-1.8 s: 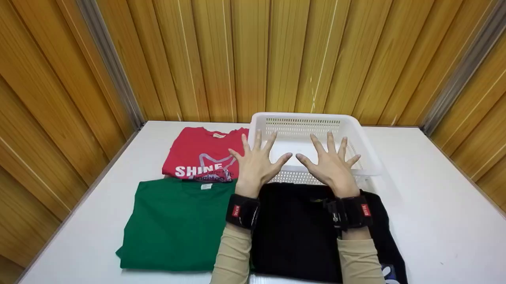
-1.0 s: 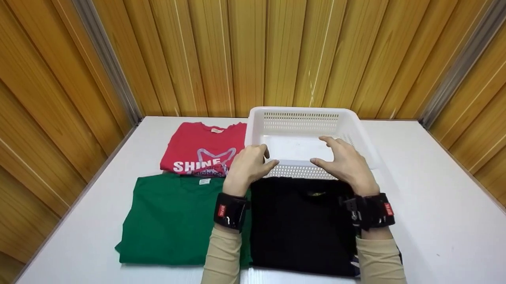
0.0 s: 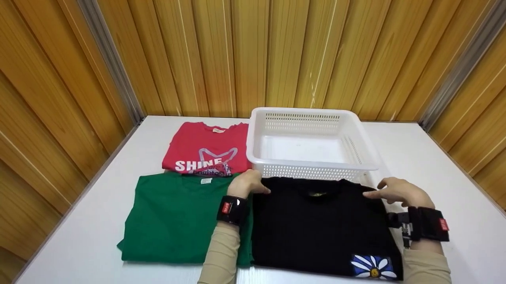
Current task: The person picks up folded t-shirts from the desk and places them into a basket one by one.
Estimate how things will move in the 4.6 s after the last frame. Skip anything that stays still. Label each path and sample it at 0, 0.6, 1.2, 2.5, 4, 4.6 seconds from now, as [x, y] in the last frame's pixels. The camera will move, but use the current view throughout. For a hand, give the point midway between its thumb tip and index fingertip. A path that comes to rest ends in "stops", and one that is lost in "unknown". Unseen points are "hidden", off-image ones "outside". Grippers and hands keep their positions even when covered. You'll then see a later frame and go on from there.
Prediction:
black folded t-shirt: [319, 226] [320, 226] [321, 227] [325, 225] [325, 197] [325, 181]
left hand: [268, 193] [268, 195] [272, 196] [276, 185] [271, 168] [270, 155]
right hand: [377, 193] [369, 202] [368, 202] [377, 200] [384, 177] [389, 170]

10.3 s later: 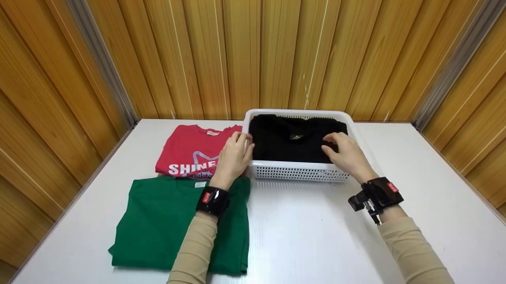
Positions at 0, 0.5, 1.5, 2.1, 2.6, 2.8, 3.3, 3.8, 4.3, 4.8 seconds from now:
green folded t-shirt: [182, 223] [182, 223] [182, 223] [186, 224] [188, 226] [192, 229] [196, 231] stops
left hand: [256, 144] [242, 151] [182, 168] [165, 187] [170, 190] [173, 195] [172, 189] [162, 189] [161, 197] [166, 200]
right hand: [328, 145] [290, 160] [239, 208] [232, 222] [236, 227] [241, 229] [247, 210] [258, 196] [250, 204] [243, 204]

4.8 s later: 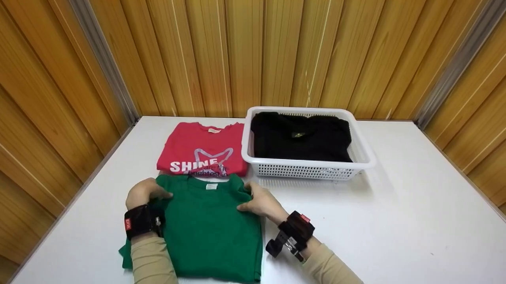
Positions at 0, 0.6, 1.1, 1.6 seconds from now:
green folded t-shirt: [198, 227] [198, 226] [202, 212] [219, 184]
left hand: [168, 198] [164, 195] [152, 184] [169, 165]
right hand: [245, 201] [241, 197] [242, 181] [268, 160]

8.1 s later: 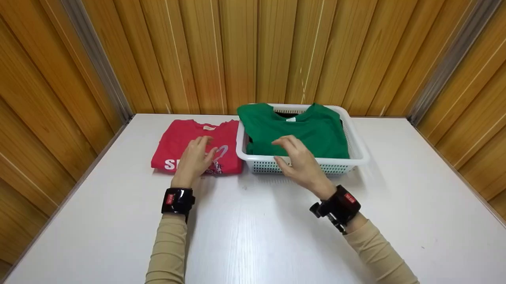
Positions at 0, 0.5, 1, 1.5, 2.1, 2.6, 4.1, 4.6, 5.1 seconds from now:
red SHINE t-shirt: [198, 147] [198, 147] [198, 146] [198, 147] [194, 156] [197, 169] [199, 187] [196, 199] [196, 200]

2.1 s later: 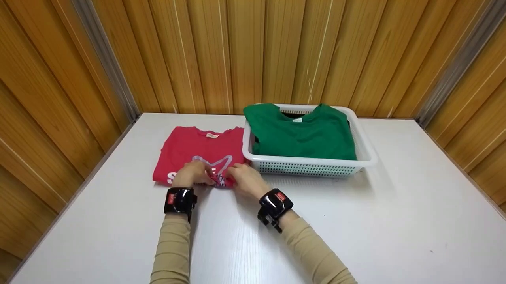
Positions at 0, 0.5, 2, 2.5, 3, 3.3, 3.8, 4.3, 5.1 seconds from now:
red SHINE t-shirt: [200, 156] [203, 168] [204, 187] [202, 198] [202, 200] [202, 200] [202, 200] [202, 200] [198, 199]
left hand: [217, 183] [215, 193] [198, 202] [194, 207] [167, 183] [164, 191] [163, 192] [166, 191] [164, 187]
right hand: [235, 183] [231, 199] [229, 218] [228, 232] [255, 190] [254, 191] [249, 191] [244, 188] [230, 182]

